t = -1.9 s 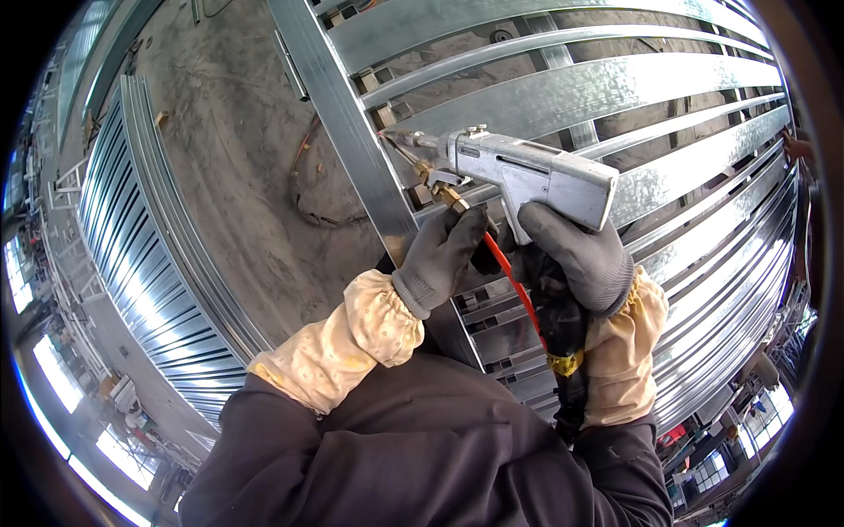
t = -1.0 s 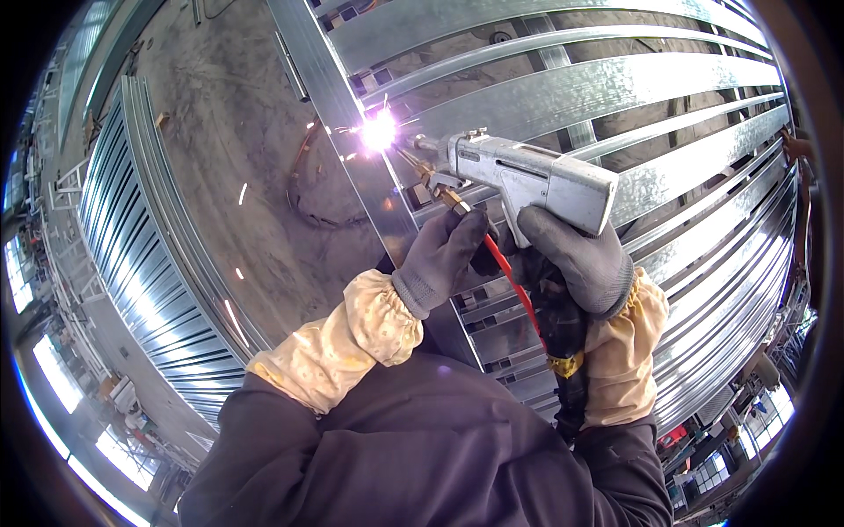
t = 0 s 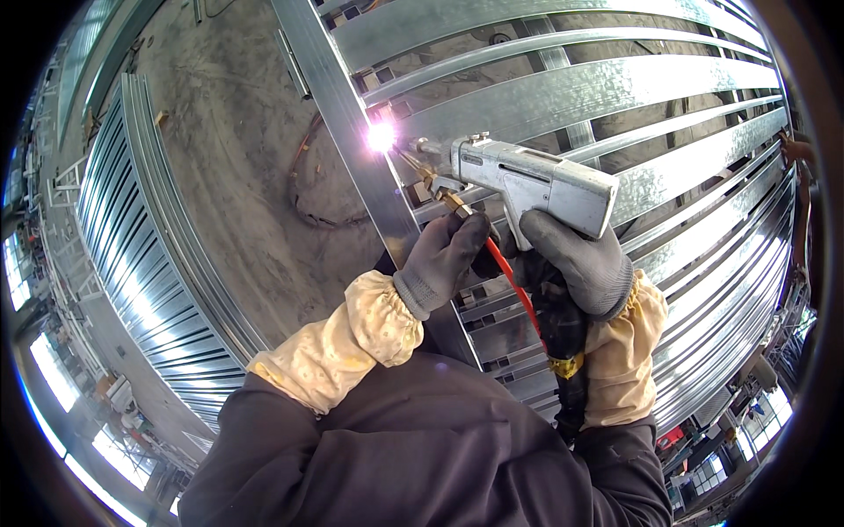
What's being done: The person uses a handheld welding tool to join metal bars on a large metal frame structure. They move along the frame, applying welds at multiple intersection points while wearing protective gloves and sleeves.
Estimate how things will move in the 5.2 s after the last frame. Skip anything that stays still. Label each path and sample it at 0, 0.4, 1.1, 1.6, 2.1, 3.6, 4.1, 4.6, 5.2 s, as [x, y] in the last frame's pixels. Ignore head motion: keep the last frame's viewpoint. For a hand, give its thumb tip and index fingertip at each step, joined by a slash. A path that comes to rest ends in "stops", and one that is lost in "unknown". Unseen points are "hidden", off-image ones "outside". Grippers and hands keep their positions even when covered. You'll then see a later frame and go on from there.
silver handheld welding gun: [525, 179] [527, 183] [532, 195] [521, 188] [534, 181] [495, 196] [502, 203] [505, 204] [507, 208]
left hand: [479, 215]/[485, 242] [484, 220]/[484, 247] [485, 228]/[497, 254] [475, 222]/[489, 242] [483, 220]/[495, 234] [469, 232]/[469, 244] [475, 232]/[478, 245] [475, 232]/[473, 253] [473, 233]/[480, 256]
right hand: [527, 217]/[517, 216] [526, 224]/[516, 215] [529, 243]/[520, 221] [515, 237]/[504, 220] [536, 225]/[524, 201] [474, 247]/[475, 227] [474, 260]/[476, 235] [474, 258]/[479, 235] [476, 268]/[484, 241]

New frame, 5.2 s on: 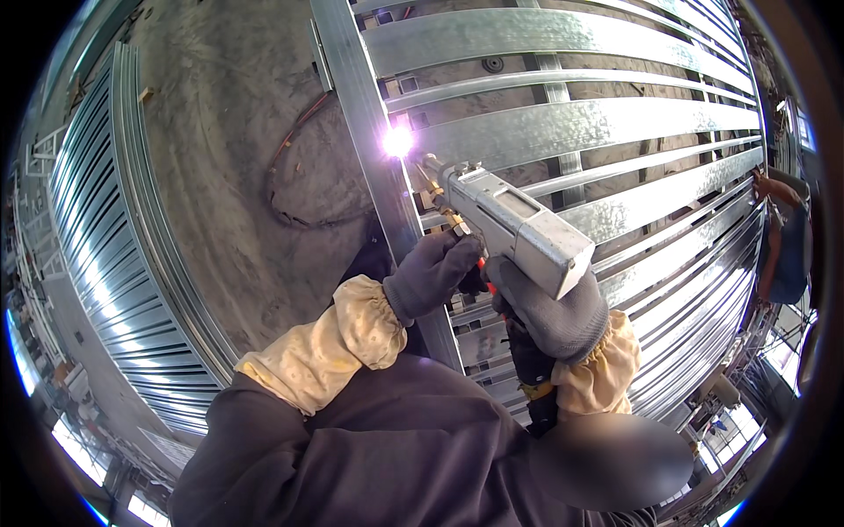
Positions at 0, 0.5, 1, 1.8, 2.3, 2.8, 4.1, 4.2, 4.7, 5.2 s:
silver handheld welding gun: [512, 223] [530, 225] [629, 322] [595, 516] [605, 493] [601, 450] [334, 208] [332, 207] [325, 201] [485, 233]
left hand: [476, 243]/[475, 265] [489, 247]/[494, 271] [475, 271]/[512, 281] [440, 497]/[509, 473] [401, 481]/[447, 459] [410, 396]/[420, 378] [303, 205]/[334, 191] [303, 206]/[332, 188] [291, 206]/[323, 189] [246, 260]/[318, 167]
right hand: [492, 273]/[493, 250] [519, 272]/[514, 247] [636, 405]/[608, 325] outside/[586, 475] outside/[588, 472] [579, 492]/[558, 446] [305, 215]/[346, 176] [299, 217]/[345, 173] [299, 196]/[342, 161] [393, 182]/[412, 159]

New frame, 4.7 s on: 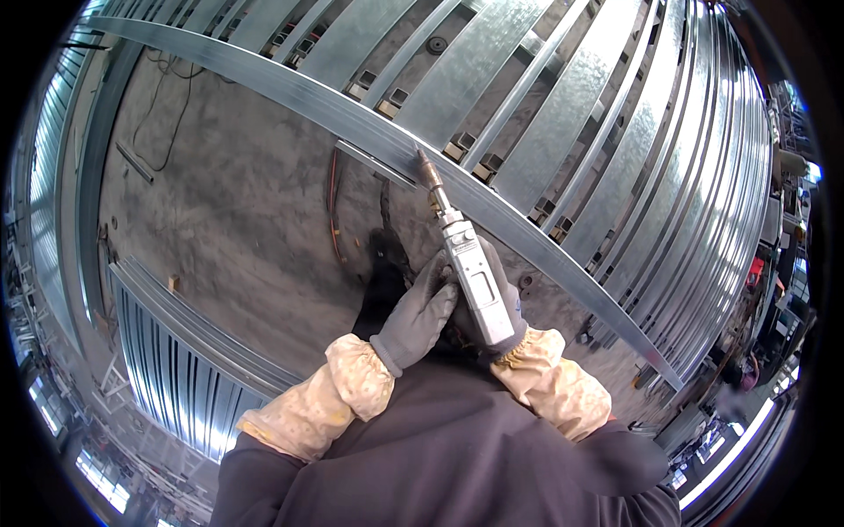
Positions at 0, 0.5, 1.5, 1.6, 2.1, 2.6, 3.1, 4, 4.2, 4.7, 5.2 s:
silver handheld welding gun: [472, 270] [647, 249] [446, 98] [444, 82] [472, 74] [457, 79] [460, 79] [453, 75] [450, 75] [453, 76] [457, 77]
left hand: [449, 293]/[452, 260] [478, 357]/[480, 260] [259, 60]/[284, 65] [276, 38]/[289, 49] [310, 26]/[313, 32] [282, 35]/[293, 42] [282, 32]/[298, 37] [299, 30]/[299, 37] [285, 32]/[294, 32] [285, 34]/[304, 43] [303, 33]/[302, 37]
right hand: [451, 282]/[469, 236] [592, 255]/[573, 224] [442, 63]/[433, 62] [426, 44]/[423, 50] [444, 34]/[457, 44] [447, 38]/[449, 43] [450, 38]/[452, 47] [437, 40]/[445, 53] stops

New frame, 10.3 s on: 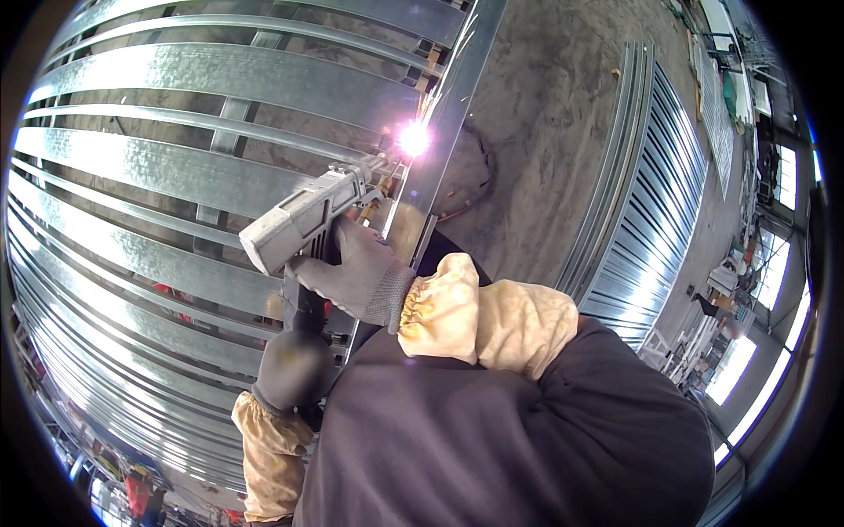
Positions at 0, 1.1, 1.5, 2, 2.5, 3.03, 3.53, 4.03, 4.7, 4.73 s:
left hand: [318, 357]/[325, 340] [325, 369]/[323, 354] [323, 370]/[320, 357] [322, 371]/[320, 357] [322, 354]/[325, 338] stops

